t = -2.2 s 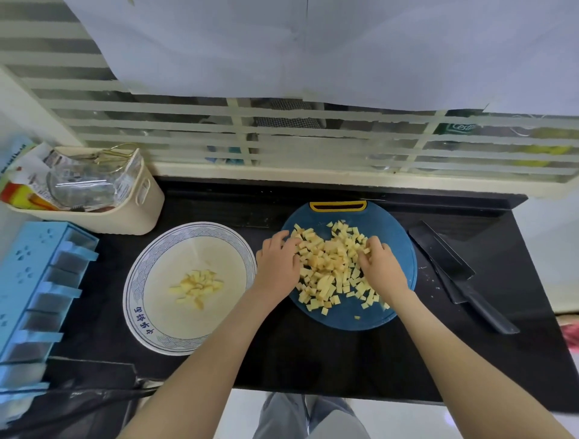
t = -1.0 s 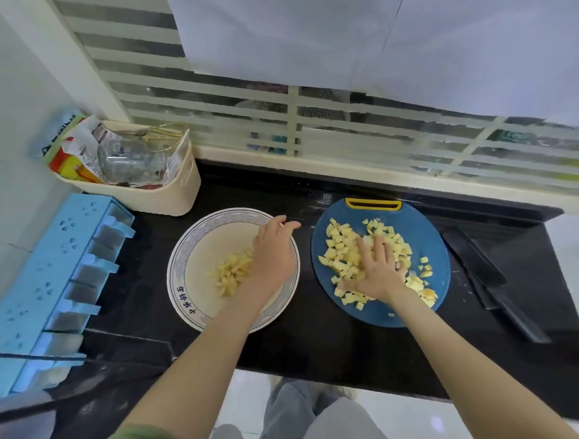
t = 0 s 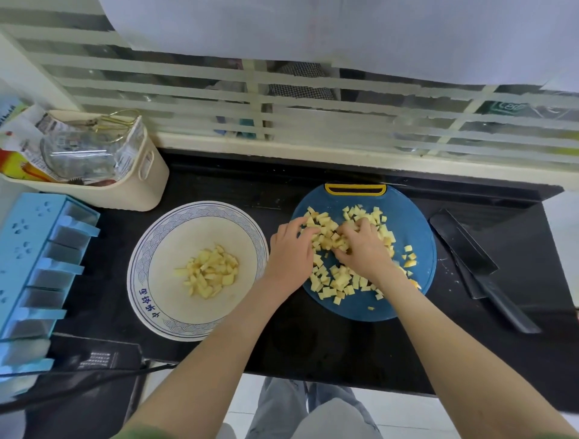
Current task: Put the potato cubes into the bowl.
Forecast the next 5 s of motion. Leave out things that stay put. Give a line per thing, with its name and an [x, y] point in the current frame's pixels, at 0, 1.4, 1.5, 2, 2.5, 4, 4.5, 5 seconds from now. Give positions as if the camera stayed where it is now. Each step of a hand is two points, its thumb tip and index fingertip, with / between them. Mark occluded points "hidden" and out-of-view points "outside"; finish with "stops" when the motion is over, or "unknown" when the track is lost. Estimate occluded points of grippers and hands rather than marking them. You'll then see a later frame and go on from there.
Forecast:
diced potato cubes: [329, 239] [351, 255] [337, 254] [341, 244] [355, 256] [356, 252] [349, 242] [343, 242]
left hand: [305, 243]/[315, 230] [194, 250]/[206, 225] [216, 241]/[225, 219] [307, 244]/[318, 230] [317, 246]/[328, 232] [321, 239]/[326, 224] [317, 232]/[321, 217] [303, 226]/[309, 211]
right hand: [335, 248]/[339, 229] [261, 226]/[250, 213] [302, 225]/[294, 222] [341, 280]/[340, 275] [377, 249]/[372, 252] [369, 239]/[375, 242] [351, 259]/[359, 242] [363, 230]/[369, 226]

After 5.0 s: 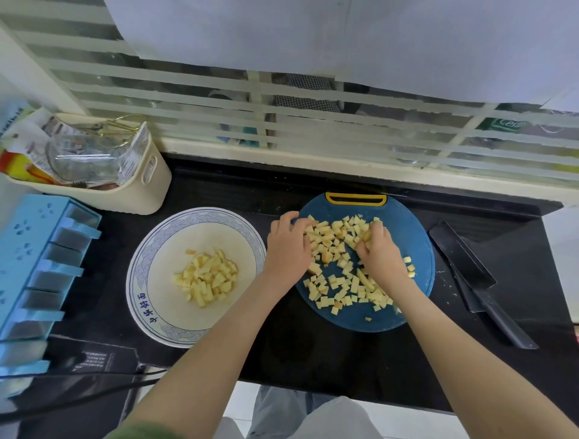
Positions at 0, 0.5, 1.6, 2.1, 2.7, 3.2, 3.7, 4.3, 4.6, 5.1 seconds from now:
diced potato cubes: [342, 252] [210, 272] [323, 251] [347, 273] [321, 259] [344, 268] [354, 253] [236, 244] [205, 268] [353, 258]
left hand: [302, 235]/[308, 220] [194, 249]/[209, 218] [239, 253]/[246, 235] [175, 264]/[180, 244] [254, 245]/[264, 223] [345, 296]/[333, 246] [348, 268]/[335, 241] [223, 242]/[216, 204] [189, 260]/[191, 223] [260, 241]/[260, 206]
right hand: [362, 239]/[368, 236] [212, 272]/[218, 250] [316, 243]/[325, 241] [226, 233]/[234, 243] [306, 253]/[318, 217] [350, 280]/[353, 255] [359, 258]/[370, 256] [236, 243]/[247, 242] [210, 269]/[210, 244] [297, 249]/[317, 208]

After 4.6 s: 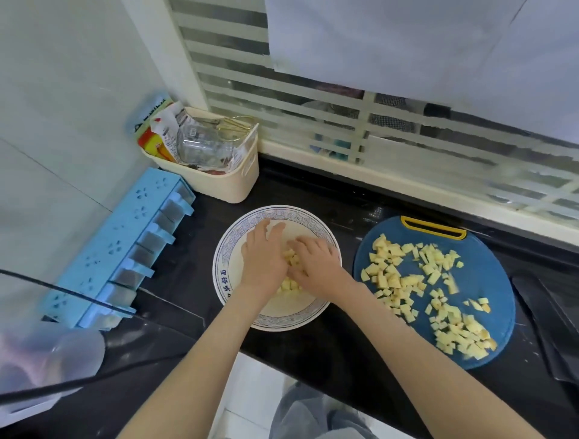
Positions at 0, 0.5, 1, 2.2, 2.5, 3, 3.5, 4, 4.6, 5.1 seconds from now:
diced potato cubes: [290, 260] [431, 285] [404, 275] [435, 302] [394, 275] [380, 262] [278, 261] [377, 265] [382, 262] [333, 243]
left hand: [271, 250]/[279, 217] [339, 247]/[346, 215] [375, 275]/[388, 244] [277, 256]/[287, 227] [306, 256]/[312, 230] [307, 251]/[312, 229] [274, 247]/[278, 243] [299, 248]/[303, 239] [318, 247]/[325, 244] [337, 237]/[337, 236]
right hand: [287, 263]/[289, 240] [368, 264]/[395, 229] [402, 289]/[408, 279] [348, 248]/[348, 236] [383, 277]/[392, 272] [369, 255]/[370, 251] [289, 263]/[278, 244] [376, 273]/[382, 267] [375, 274]/[380, 268] [343, 243]/[337, 243]

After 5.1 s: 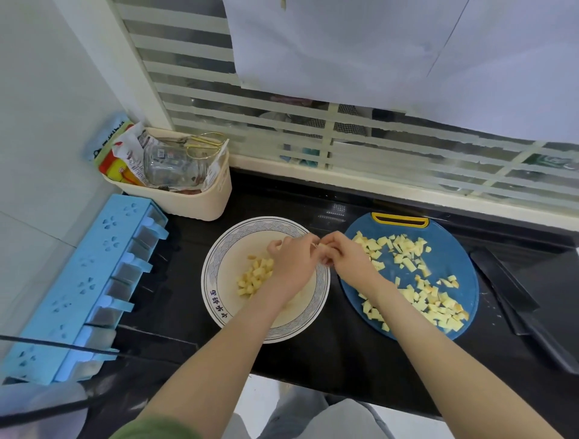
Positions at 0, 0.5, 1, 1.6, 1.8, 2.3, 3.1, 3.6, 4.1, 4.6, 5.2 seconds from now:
diced potato cubes: [319, 246] [312, 257] [403, 288] [403, 270] [404, 264] [394, 249] [414, 270] [386, 259] [384, 259] [360, 229] [277, 271]
left hand: [321, 240]/[320, 238] [285, 245]/[285, 250] [376, 276]/[385, 250] [393, 285]/[379, 255] [398, 276]/[387, 250] [352, 248]/[354, 222] [288, 242]/[292, 218] [370, 254]/[373, 233] [364, 264]/[372, 232] [328, 231]/[329, 215] [254, 244]/[256, 224]
right hand: [326, 244]/[321, 246] [322, 252]/[317, 254] [389, 305]/[424, 261] [405, 281]/[409, 265] [408, 276]/[418, 270] [392, 240]/[393, 250] [339, 235]/[332, 216] [376, 274]/[374, 243] [379, 265]/[388, 264] [352, 224]/[354, 237] [280, 248]/[275, 226]

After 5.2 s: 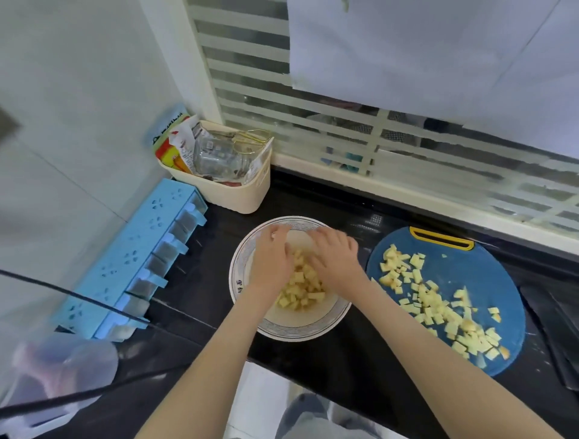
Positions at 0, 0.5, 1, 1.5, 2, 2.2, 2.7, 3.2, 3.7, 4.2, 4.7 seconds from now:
diced potato cubes: [303, 272] [432, 303] [417, 282] [407, 269] [368, 243] [312, 258] [399, 271] [399, 283] [415, 265] [305, 259] [440, 305]
left hand: [284, 241]/[289, 223] [420, 307]/[416, 268] [416, 283]/[402, 262] [399, 271]/[393, 252] [339, 245]/[341, 220] [292, 250]/[300, 225] [351, 255]/[360, 239] [386, 274]/[392, 260] [369, 253]/[372, 240] [291, 254]/[299, 233] [427, 356]/[432, 299]
right hand: [309, 249]/[308, 227] [426, 340]/[459, 300] [410, 293]/[421, 255] [412, 276]/[415, 261] [364, 242]/[365, 238] [307, 261]/[310, 251] [380, 266]/[396, 237] [395, 293]/[406, 277] [412, 257]/[412, 257] [302, 264]/[301, 247] [454, 313]/[491, 293]

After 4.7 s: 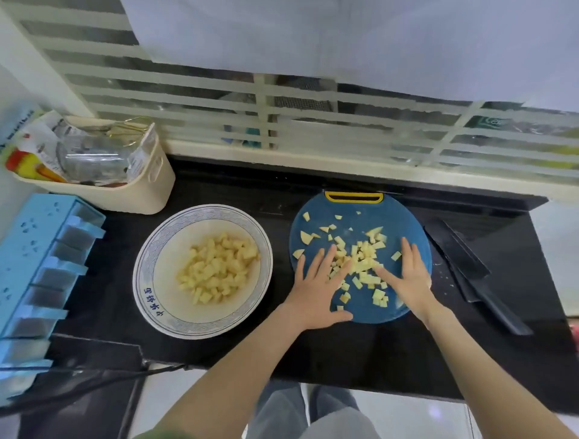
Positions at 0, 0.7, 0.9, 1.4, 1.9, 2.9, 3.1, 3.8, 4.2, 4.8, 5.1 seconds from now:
diced potato cubes: [360, 261] [342, 253] [343, 243] [307, 226] [233, 257] [356, 248] [353, 240] [233, 258] [233, 258] [367, 253] [369, 261]
left hand: [352, 310]/[349, 257] [340, 256]/[324, 237] [342, 240]/[324, 229] [282, 231]/[283, 208] [197, 251]/[199, 213] [309, 243]/[316, 228] [296, 238]/[303, 224] [200, 241]/[207, 217] [211, 244]/[216, 223] [289, 237]/[300, 217] [334, 251]/[326, 228]
right hand: [372, 265]/[402, 238] [346, 260]/[345, 246] [344, 246]/[348, 238] [299, 224]/[302, 224] [246, 224]/[239, 213] [337, 266]/[341, 255] [344, 253]/[345, 245] [255, 212]/[246, 210] [285, 219]/[291, 216] [317, 244]/[333, 220] [356, 290]/[383, 256]

